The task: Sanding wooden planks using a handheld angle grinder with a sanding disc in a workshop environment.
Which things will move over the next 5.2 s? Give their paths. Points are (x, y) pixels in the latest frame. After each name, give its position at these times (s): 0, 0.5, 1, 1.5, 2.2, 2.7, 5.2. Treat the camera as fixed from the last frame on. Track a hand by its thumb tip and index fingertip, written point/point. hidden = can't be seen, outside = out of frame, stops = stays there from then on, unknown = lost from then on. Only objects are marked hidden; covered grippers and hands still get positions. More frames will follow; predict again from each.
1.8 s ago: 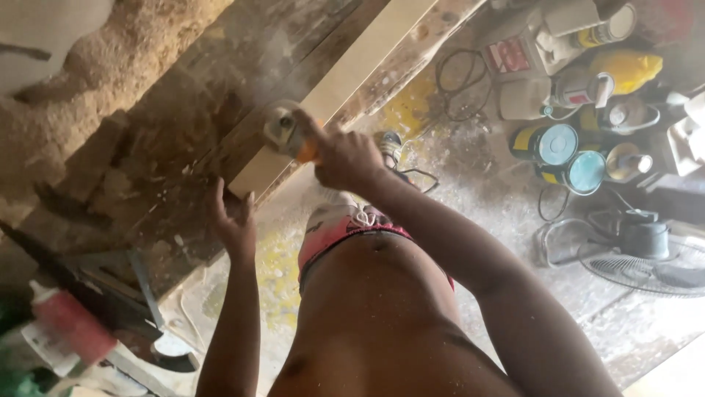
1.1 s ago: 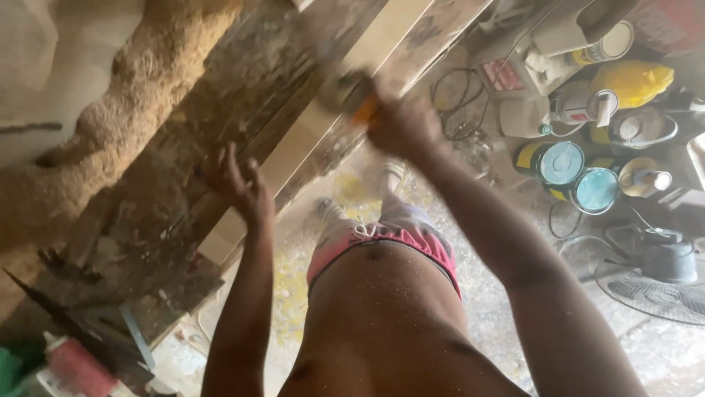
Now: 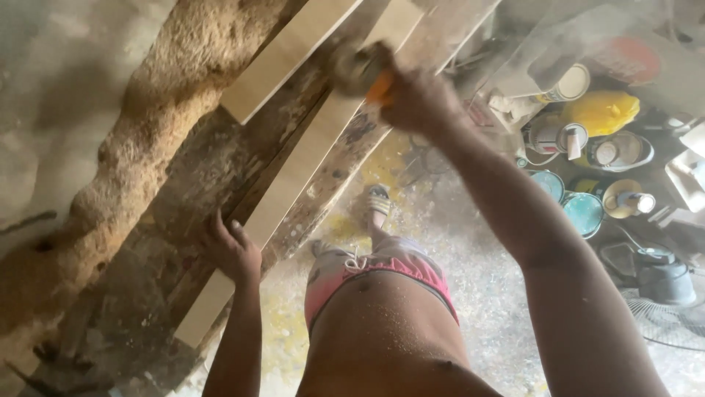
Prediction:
orange and black angle grinder: (381, 85) (400, 63) (324, 236) (568, 310) (571, 297) (574, 285) hidden
long pale wooden plank: (301, 165) (301, 165) (301, 165) (285, 154) outside (188, 61) (9, 140)
left hand: (231, 221)/(216, 209) (228, 229)/(211, 214) (150, 229)/(128, 215) (287, 149)/(326, 171) outside (127, 146)/(51, 101) outside
right hand: (400, 95)/(382, 40) (407, 81)/(404, 25) (340, 249)/(331, 206) (546, 302)/(625, 291) unknown

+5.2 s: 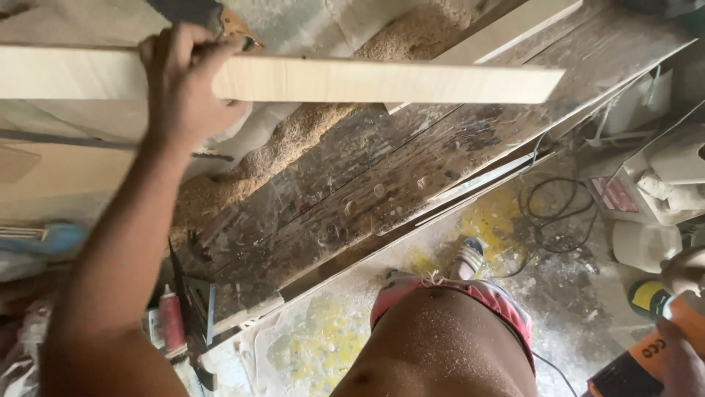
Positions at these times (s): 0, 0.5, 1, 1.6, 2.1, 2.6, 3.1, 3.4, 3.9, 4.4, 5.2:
orange and black angle grinder: hidden hidden (632, 326) outside (481, 343) (381, 309) (337, 293) (388, 263) (537, 189) (588, 198) (670, 117)
long pale wooden plank: (259, 78) (247, 103) (284, 93) (422, 172) (396, 202) (449, 186) (442, 186) stops
left hand: (245, 89)/(234, 39) (196, 73)/(207, 79) (343, 92)/(361, 74) (458, 177)/(478, 177) (356, 242)/(362, 206) (353, 223)/(382, 203) (341, 222)/(380, 201) (336, 210)/(375, 202) (347, 218)/(371, 203) (480, 178)/(477, 134) (471, 173)/(462, 145)

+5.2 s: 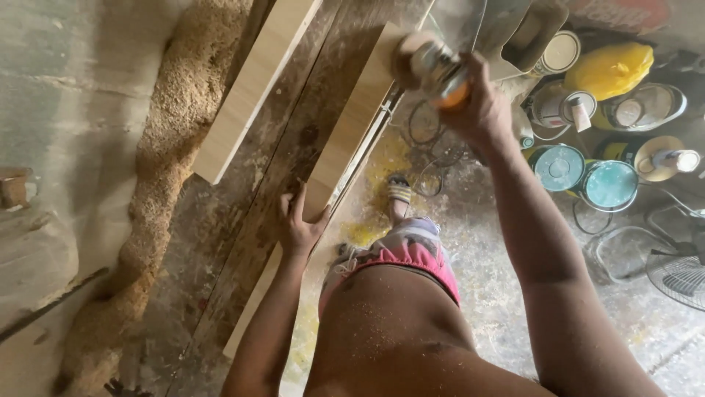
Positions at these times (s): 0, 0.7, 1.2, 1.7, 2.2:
orange and black angle grinder: (452, 90) (429, 145) (365, 198) (352, 175) (379, 82)
left hand: (328, 206)/(304, 185) (413, 244)/(418, 233) (384, 299)/(379, 247) (370, 262)/(353, 216) (254, 122)/(229, 104)
right hand: (441, 95)/(463, 55) (411, 149)/(448, 103) (354, 183)/(376, 158) (339, 186)/(354, 173) (373, 98)/(378, 90)

